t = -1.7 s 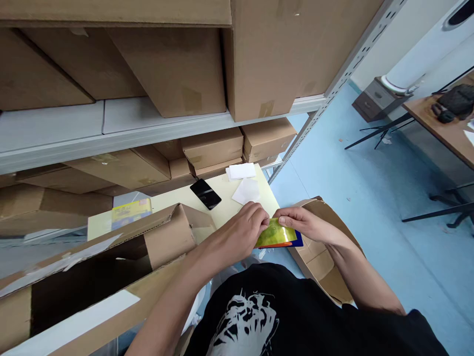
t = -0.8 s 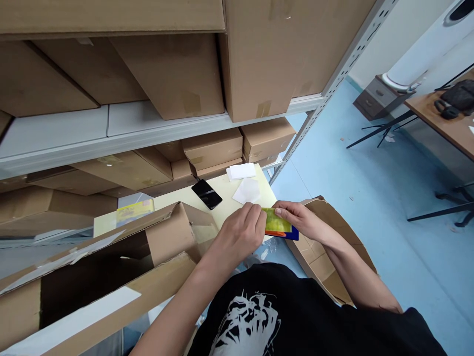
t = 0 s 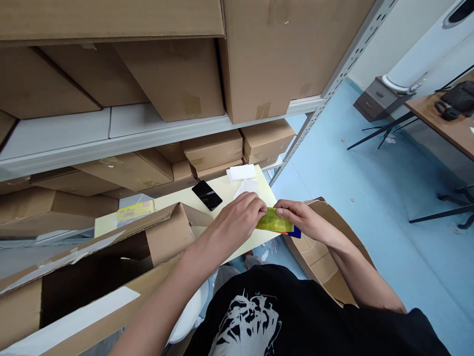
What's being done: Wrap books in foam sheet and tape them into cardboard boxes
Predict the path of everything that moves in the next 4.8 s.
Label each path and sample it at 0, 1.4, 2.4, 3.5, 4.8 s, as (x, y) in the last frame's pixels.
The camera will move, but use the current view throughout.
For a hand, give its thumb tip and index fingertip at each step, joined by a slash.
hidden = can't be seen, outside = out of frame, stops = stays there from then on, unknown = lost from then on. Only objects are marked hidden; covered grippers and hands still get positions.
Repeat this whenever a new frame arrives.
blue tape dispenser with yellow tape roll: (277, 222) (265, 208) (264, 206) (270, 210) (274, 214)
left hand: (262, 210)/(262, 217) (263, 212)/(253, 200) (263, 211)/(251, 198) (257, 214)/(259, 205) (262, 224)/(266, 229)
right hand: (275, 209)/(277, 220) (270, 216)/(267, 217) (270, 215)/(267, 215) (279, 208)/(274, 215) (281, 206)/(280, 218)

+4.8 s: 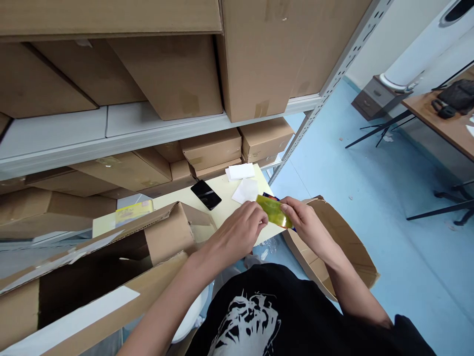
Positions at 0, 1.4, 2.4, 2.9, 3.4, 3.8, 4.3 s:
blue tape dispenser with yellow tape roll: (273, 212) (280, 224) (275, 226) (277, 223) (275, 221) stops
left hand: (261, 222)/(265, 227) (272, 215)/(267, 227) (264, 223)/(262, 229) (267, 216)/(265, 225) (265, 219)/(263, 224) stops
right hand: (280, 204)/(279, 216) (283, 218)/(269, 217) (276, 219)/(264, 220) (279, 216)/(266, 216) stops

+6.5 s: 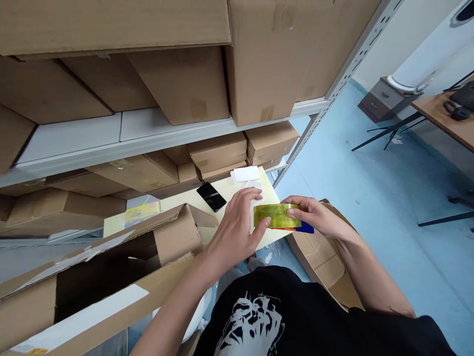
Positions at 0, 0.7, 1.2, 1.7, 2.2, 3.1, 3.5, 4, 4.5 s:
blue tape dispenser with yellow tape roll: (278, 217) (282, 222) (284, 224) (284, 222) (284, 220) (285, 212) (282, 212) (281, 214) (279, 217)
left hand: (265, 217)/(265, 204) (275, 234)/(268, 225) (276, 237)/(271, 226) (269, 230)/(276, 221) (275, 235)/(272, 225) (272, 221)/(268, 211) (267, 219)/(269, 216) (263, 219)/(269, 218) (268, 220)/(267, 201)

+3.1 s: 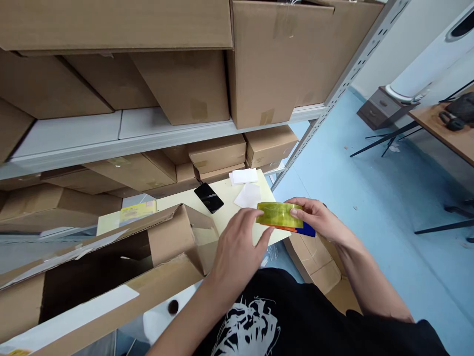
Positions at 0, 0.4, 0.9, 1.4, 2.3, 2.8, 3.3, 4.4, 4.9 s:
blue tape dispenser with yellow tape roll: (281, 216) (277, 215) (277, 217) (275, 220) (280, 217) (281, 215) (275, 233) (268, 224) (271, 226)
left hand: (268, 224)/(264, 214) (262, 222)/(265, 219) (258, 222)/(265, 221) (264, 223)/(263, 204) (269, 221)/(267, 202) (263, 217)/(263, 201) (271, 230)/(269, 232) (263, 222)/(259, 229) (265, 223)/(263, 231)
right hand: (287, 210)/(280, 211) (283, 212)/(276, 209) (283, 214)/(276, 212) (280, 218)/(275, 212) (286, 214)/(279, 209) (290, 210)/(283, 211) (283, 220)/(277, 219) (264, 203)/(270, 210) (266, 205)/(272, 213)

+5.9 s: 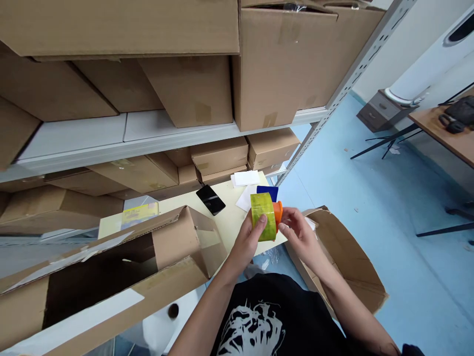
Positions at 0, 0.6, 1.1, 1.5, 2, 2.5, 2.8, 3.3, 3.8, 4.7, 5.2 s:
blue tape dispenser with yellow tape roll: (264, 214) (268, 228) (256, 213) (255, 209) (250, 208) (252, 212) (252, 215) (254, 216) (256, 215) (255, 216) (252, 215)
left hand: (265, 213)/(269, 203) (265, 215)/(272, 213) (262, 215)/(266, 209) (254, 214)/(261, 207) (248, 213)/(256, 203) (249, 217)/(256, 206) (251, 217)/(258, 207) (249, 212)/(265, 207) (253, 217)/(265, 210) (254, 220)/(259, 211) unknown
right hand: (281, 220)/(279, 212) (277, 214)/(272, 221) (268, 219)/(266, 215) (266, 224)/(264, 217) (261, 222)/(259, 218) (262, 231)/(262, 226) (263, 234)/(262, 228) (263, 229)/(263, 223) (262, 234)/(263, 223) (263, 237)/(265, 235) (261, 232)/(264, 215)

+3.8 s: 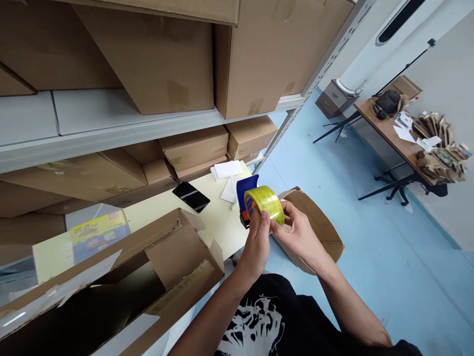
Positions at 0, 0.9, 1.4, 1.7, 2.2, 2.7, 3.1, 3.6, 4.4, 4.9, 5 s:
blue tape dispenser with yellow tape roll: (261, 206) (258, 207) (255, 206) (251, 204) (247, 203) (249, 204) (249, 205) (256, 206) (258, 207) (261, 207) (262, 208)
right hand: (272, 222)/(270, 212) (271, 225)/(272, 222) (267, 220)/(266, 204) (268, 219)/(263, 213) (268, 218)/(267, 218) (269, 223)/(270, 224) (271, 227)/(271, 228) (277, 216)/(275, 210) (272, 221)/(266, 216) stops

